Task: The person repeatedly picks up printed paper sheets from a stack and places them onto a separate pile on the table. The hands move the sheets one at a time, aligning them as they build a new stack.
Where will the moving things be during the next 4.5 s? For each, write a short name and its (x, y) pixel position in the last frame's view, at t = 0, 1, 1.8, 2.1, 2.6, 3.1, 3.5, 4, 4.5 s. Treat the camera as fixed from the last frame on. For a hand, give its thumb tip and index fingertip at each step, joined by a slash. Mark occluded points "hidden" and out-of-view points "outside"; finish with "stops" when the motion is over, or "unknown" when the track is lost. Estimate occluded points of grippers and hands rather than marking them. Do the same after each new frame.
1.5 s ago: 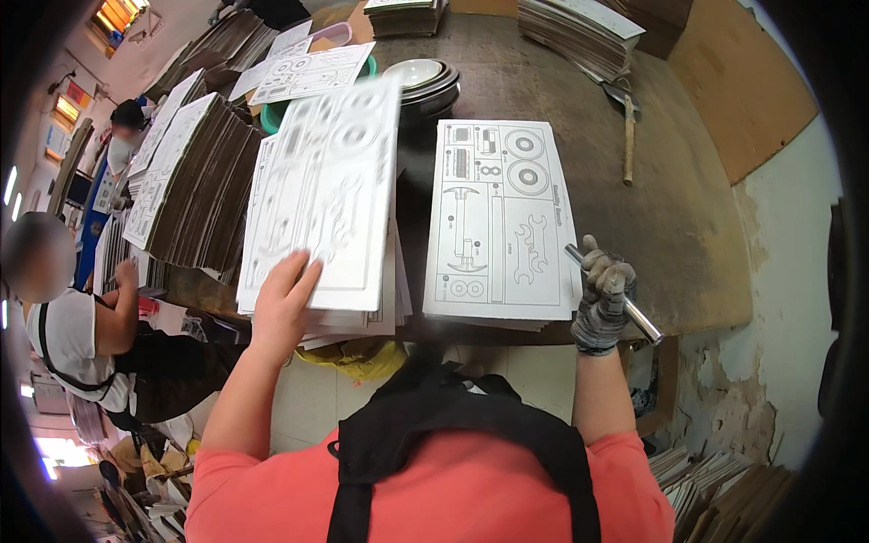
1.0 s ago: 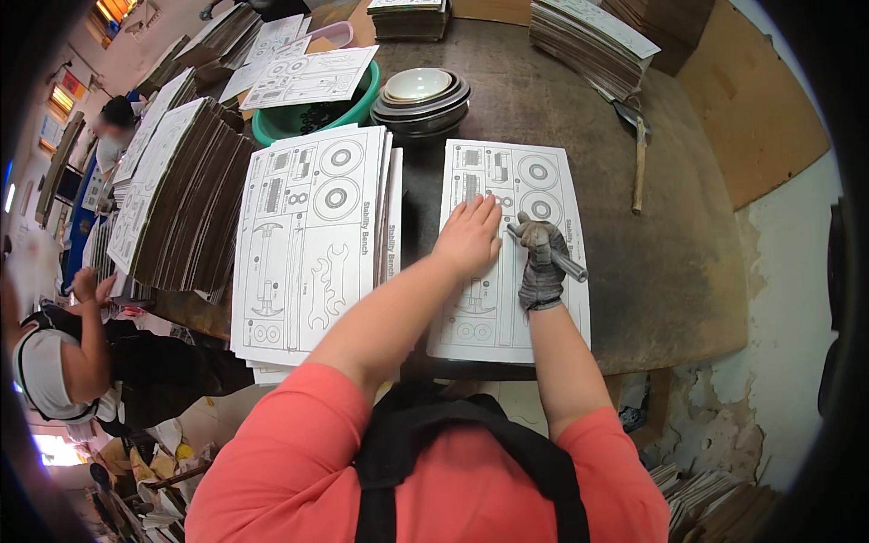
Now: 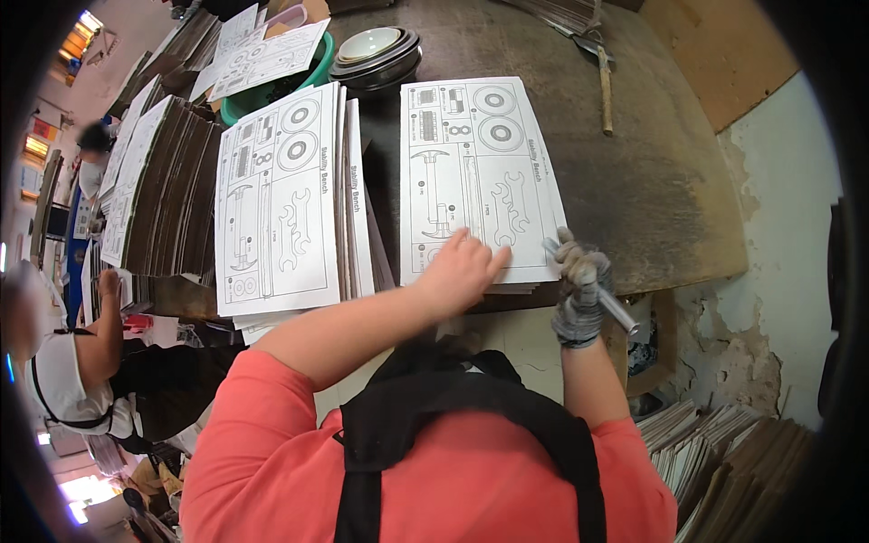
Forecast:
metal rod tool: (592, 286) (518, 168) (538, 306) (606, 294) (613, 247) (520, 161) (512, 174) (537, 300) (626, 281)
printed tool-diagram sheet: (478, 176) (277, 195) (277, 195) (277, 195) hidden hidden hidden hidden hidden
printed tool-diagram sheet: hidden (481, 178) (481, 178) (482, 182) (289, 171) (262, 205) stops
left hand: (483, 277)/(502, 239) (453, 178)/(457, 145) (461, 177)/(461, 151) (491, 287)/(510, 255) (265, 283)/(280, 251) (460, 172)/(457, 137) (465, 178)/(461, 146) (466, 175)/(462, 145) (485, 273)/(509, 244)
right hand: (576, 266)/(570, 269) (500, 146)/(495, 163) (512, 291)/(512, 293) (604, 271)/(595, 291) (611, 222)/(603, 244) (501, 140)/(499, 159) (483, 160)/(480, 161) (512, 272)/(515, 273) (628, 257)/(617, 280)

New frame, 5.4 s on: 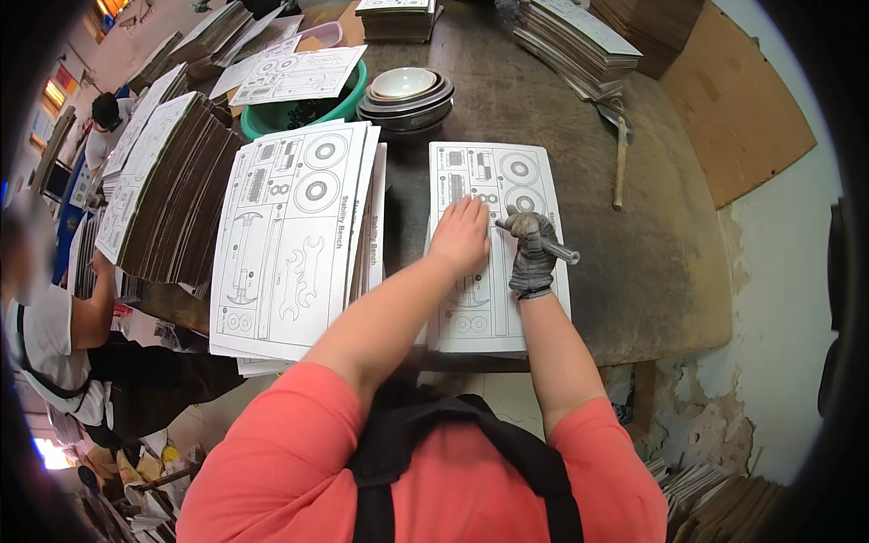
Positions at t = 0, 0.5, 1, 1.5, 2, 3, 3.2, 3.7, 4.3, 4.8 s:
metal rod tool: (539, 242) (519, 291) (564, 369) (638, 363) (617, 333) (608, 304) (607, 305) (507, 309) (477, 300) (475, 316)
printed tool-diagram sheet: (494, 244) (494, 244) (494, 244) (502, 213) (317, 226) (331, 245) (331, 245) (331, 245) (330, 222) (315, 234)
left hand: (484, 239)/(485, 206) (482, 238)/(481, 208) (497, 274)/(497, 245) (457, 286)/(501, 253) (275, 310)/(274, 278) (274, 349)/(266, 346) (276, 351)/(266, 347) (272, 357)/(270, 350) (275, 360)/(288, 359) (258, 376)/(264, 373)
right hand: (527, 220)/(518, 231) (496, 271)/(493, 269) (552, 345)/(544, 358) (648, 342)/(632, 359) (624, 316)/(617, 330) (612, 283)/(606, 303) (610, 283)/(605, 303) (489, 291)/(474, 288) (457, 295)/(444, 281) (459, 299)/(446, 285)

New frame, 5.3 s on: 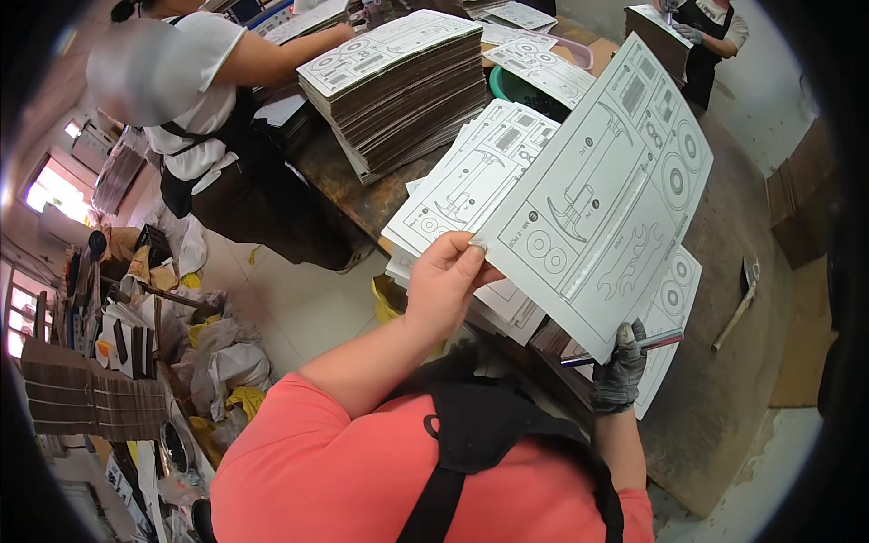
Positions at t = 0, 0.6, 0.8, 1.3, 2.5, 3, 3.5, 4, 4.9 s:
metal rod tool: (622, 349) (650, 357) (673, 384) (668, 411) (672, 338) (642, 345) (624, 441) (667, 463) (663, 330)
printed tool-diagram sheet: (607, 197) (649, 173) (623, 42) (545, 58) (540, 73) stops
printed tool-diagram sheet: (672, 305) (672, 305) (672, 305) (672, 305) (672, 305) (672, 305) (672, 305) (649, 316) (491, 182)
left hand: (475, 248)/(485, 241) (527, 192)/(530, 198) (547, 70)/(552, 79) (538, 89)/(541, 91) (634, 288)/(641, 270) (634, 285)/(643, 266) (636, 311)/(643, 289) (616, 371)/(644, 368) (635, 292)/(646, 270)
right hand: (626, 327)/(621, 309) (654, 338)/(651, 318) (684, 364)/(683, 346) (682, 392)/(681, 378) (675, 317)/(660, 328) (637, 318)/(637, 311) (632, 418)/(619, 418) (681, 448)/(661, 453) (666, 307)/(653, 316)

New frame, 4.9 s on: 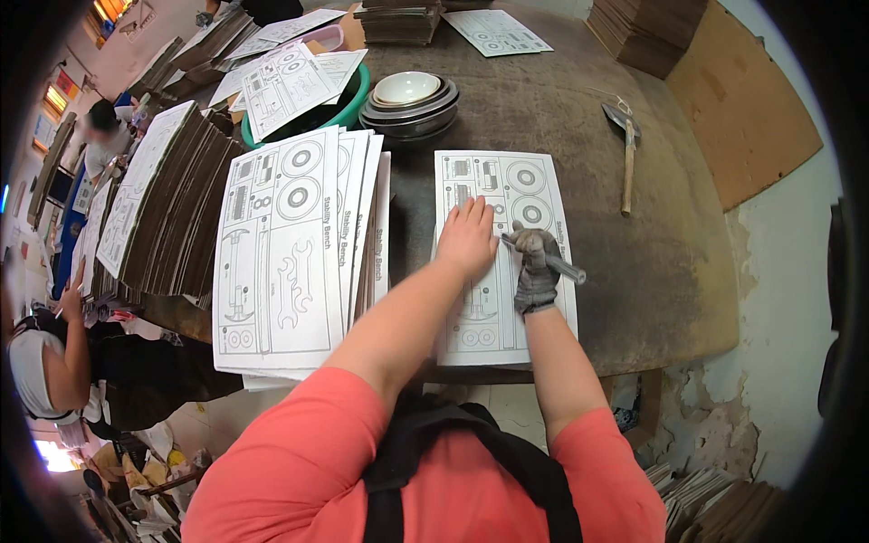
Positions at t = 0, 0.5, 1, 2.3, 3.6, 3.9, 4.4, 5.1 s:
metal rod tool: (545, 258) (524, 310) (572, 384) (543, 253) (626, 383) (642, 362) (566, 273) (520, 336)
printed tool-diagram sheet: hidden hidden hidden (503, 254) (508, 268) (487, 213) (281, 243) (281, 243)
left hand: (491, 237)/(489, 207) (487, 232)/(487, 206) (499, 260)/(495, 231) (490, 228)/(493, 202) (502, 356)/(531, 333) (395, 315)/(430, 277) (408, 287)/(431, 249) (483, 239)/(488, 214)
right hand: (531, 234)/(525, 249) (504, 282)/(500, 281) (553, 364)/(552, 375) (532, 231)/(524, 246) (627, 360)/(615, 375) (642, 339)/(630, 353) (550, 249)/(545, 262) (497, 310)/(497, 304)

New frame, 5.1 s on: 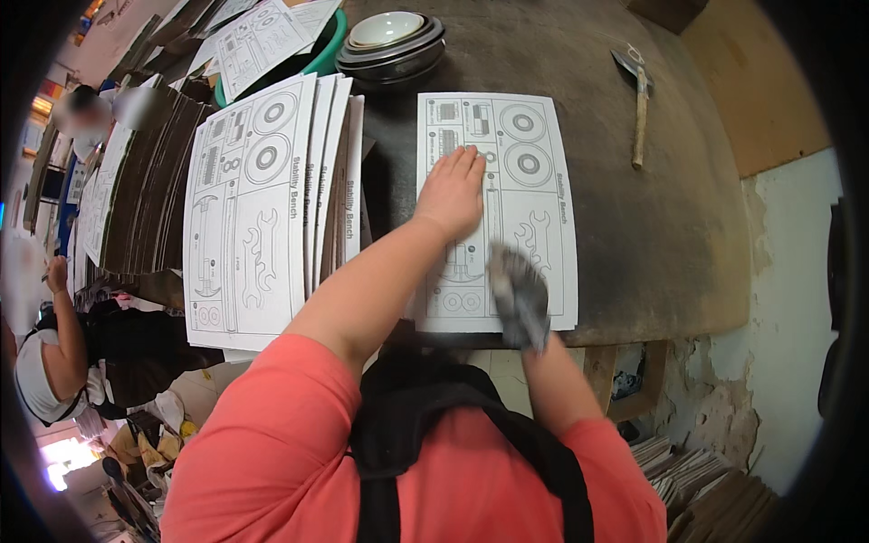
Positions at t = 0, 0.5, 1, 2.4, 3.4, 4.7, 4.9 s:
metal rod tool: (516, 299) (594, 365) (630, 340) (533, 361) (606, 303) (575, 363) (603, 363)
printed tool-diagram sheet: (494, 208) (494, 208) (408, 155) (257, 192) hidden hidden hidden
printed tool-diagram sheet: hidden hidden (504, 220) (504, 220) (249, 211) (251, 199) (251, 199)
left hand: (474, 187)/(480, 158) (499, 289)/(511, 254) (302, 289)/(333, 251) (481, 186)/(476, 156) (229, 322)/(246, 289) (508, 265)/(506, 229) (485, 322)/(510, 297)
right hand: (490, 268)/(491, 262) (581, 340)/(575, 348) (632, 322)/(617, 331) (517, 333)/(512, 320) (600, 280)/(588, 293) (570, 334)/(563, 341) (598, 342)/(589, 355)

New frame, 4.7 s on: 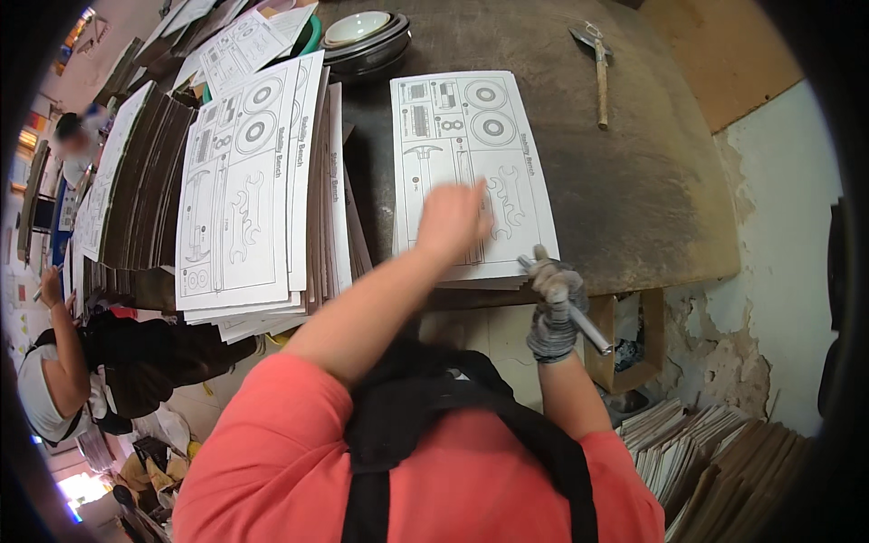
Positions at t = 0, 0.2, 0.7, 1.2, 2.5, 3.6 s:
metal rod tool: (565, 304) (593, 298) (599, 248) (504, 160) (602, 289) (499, 167)
printed tool-diagram sheet: (468, 171) (462, 173) (243, 152) (221, 189) (221, 189) hidden
printed tool-diagram sheet: hidden hidden (460, 166) (460, 166) (461, 172) (228, 197)
left hand: (484, 221)/(477, 188) (469, 276)/(489, 247) (220, 272)/(233, 237) (443, 148)/(442, 117) (469, 275)/(494, 247) (447, 166)/(439, 136)
right hand: (554, 275)/(549, 283) (582, 275)/(577, 294) (593, 224)/(587, 245) (485, 135)/(476, 150) (597, 268)/(588, 285) (477, 146)/(470, 154)

